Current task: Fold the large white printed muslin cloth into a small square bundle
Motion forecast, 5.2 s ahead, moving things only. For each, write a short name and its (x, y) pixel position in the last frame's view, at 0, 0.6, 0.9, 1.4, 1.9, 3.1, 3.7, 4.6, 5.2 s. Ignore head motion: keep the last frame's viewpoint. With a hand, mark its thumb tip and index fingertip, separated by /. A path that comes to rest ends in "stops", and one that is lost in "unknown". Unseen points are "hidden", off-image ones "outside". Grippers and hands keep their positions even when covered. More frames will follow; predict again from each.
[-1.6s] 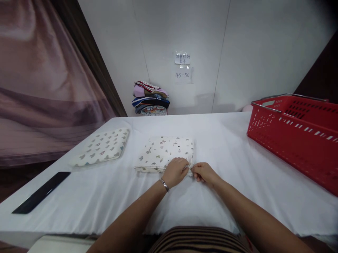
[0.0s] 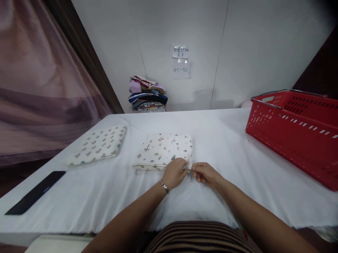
left hand: (186, 170)/(188, 167) (185, 168)/(187, 165) (186, 170)/(189, 167) (185, 167)/(187, 163) (184, 168)/(187, 164) (185, 166)/(188, 160) (189, 170)/(191, 168) (173, 167)/(175, 164) (138, 158)/(136, 163)
right hand: (192, 168)/(194, 172) (189, 172)/(193, 175) (192, 171)/(195, 173) (195, 168)/(195, 171) (190, 171)/(193, 174) (192, 169)/(194, 172) (193, 171)/(195, 172) (190, 162)/(193, 160) (189, 165)/(193, 158)

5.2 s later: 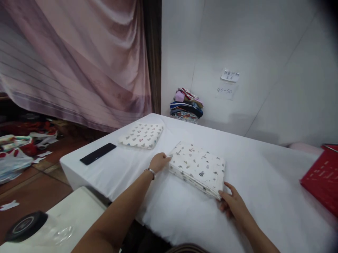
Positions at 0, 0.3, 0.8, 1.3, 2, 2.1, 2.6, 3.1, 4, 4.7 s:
white muslin cloth with small prints: (198, 166) (197, 165) (194, 161) (193, 160) (195, 165) (195, 164) (194, 163) (212, 157) (215, 156) (215, 155)
left hand: (171, 158)/(167, 162) (170, 159)/(167, 160) (208, 183)/(212, 173) (207, 184)/(211, 173) (187, 148)/(184, 143) (184, 146)/(179, 143) (185, 147)/(179, 147) (197, 145)/(190, 141) (203, 166)/(204, 164) (205, 166)/(206, 164)
right hand: (219, 189)/(223, 183) (220, 190)/(223, 183) (221, 189)/(226, 177) (205, 162)/(211, 156) (214, 161)/(218, 156) (218, 161)/(222, 156) (220, 160)/(225, 150) (235, 148)/(239, 145) (247, 178)/(240, 172) (245, 176)/(236, 171)

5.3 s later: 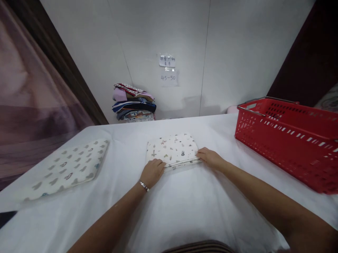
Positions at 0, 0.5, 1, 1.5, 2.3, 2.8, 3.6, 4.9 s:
left hand: (164, 167)/(165, 165) (170, 164)/(171, 163) (179, 163)/(179, 160) (178, 160)/(177, 163) (178, 159)/(180, 161) (175, 163)/(180, 163) (176, 164)/(178, 165) (171, 168)/(172, 169)
right hand: (201, 158)/(195, 157) (201, 159)/(195, 157) (197, 158)/(194, 158) (197, 156)/(194, 158) (190, 160)/(188, 161) (192, 161)/(190, 162) (189, 163)/(187, 164) (182, 163)/(181, 165)

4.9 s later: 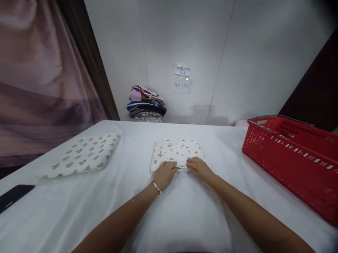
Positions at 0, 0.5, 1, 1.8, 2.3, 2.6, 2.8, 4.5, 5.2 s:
left hand: (176, 170)/(176, 172) (178, 168)/(179, 169) (179, 166)/(178, 170) (181, 165)/(182, 168) (181, 164)/(182, 168) (182, 167)/(182, 167) (181, 165)/(182, 166) stops
right hand: (187, 167)/(186, 169) (186, 167)/(185, 169) (192, 168)/(188, 167) (202, 164)/(198, 165) (203, 160)/(203, 165) (205, 165)/(202, 167) (205, 165)/(201, 165) (209, 164)/(203, 166) (207, 161)/(204, 164)

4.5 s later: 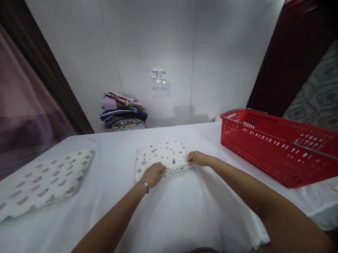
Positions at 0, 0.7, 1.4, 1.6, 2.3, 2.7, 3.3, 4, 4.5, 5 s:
white muslin cloth with small prints: (162, 159) (162, 158) (162, 159) (162, 158) (161, 159) (163, 161) (163, 160) (157, 169) (159, 169) (161, 168)
left hand: (165, 170)/(167, 171) (164, 170)/(166, 172) (165, 174)/(167, 173) (163, 176)/(165, 174) (145, 182)/(148, 178) (136, 180)/(138, 183) (144, 170)/(137, 170) (132, 186)/(125, 177) (149, 173)/(143, 164) (151, 160)/(144, 155)
right hand: (193, 162)/(188, 165) (191, 160)/(189, 163) (194, 166)/(191, 167) (192, 166)/(190, 168) (177, 172)/(171, 166) (178, 180)/(172, 170) (179, 166)/(179, 158) (176, 180)/(176, 170) (168, 158)/(173, 150) (168, 159)/(173, 150)

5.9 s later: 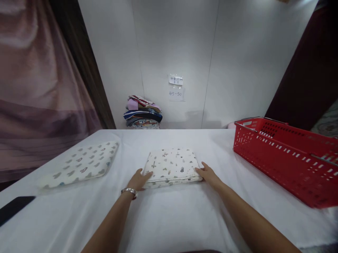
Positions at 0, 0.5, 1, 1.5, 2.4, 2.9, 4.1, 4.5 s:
left hand: (151, 171)/(142, 169) (148, 174)/(142, 170) (147, 175)/(142, 171) (147, 174)/(143, 171) (157, 176)/(155, 174) (198, 183)/(195, 181) (198, 185)/(199, 182) (196, 181)/(198, 178)
right hand: (196, 167)/(202, 161) (195, 167)/(198, 165) (197, 169)/(201, 165) (197, 172)/(201, 166) (201, 175)/(202, 178) (201, 181)/(202, 183) (200, 181)/(201, 184) (202, 179)/(203, 182)

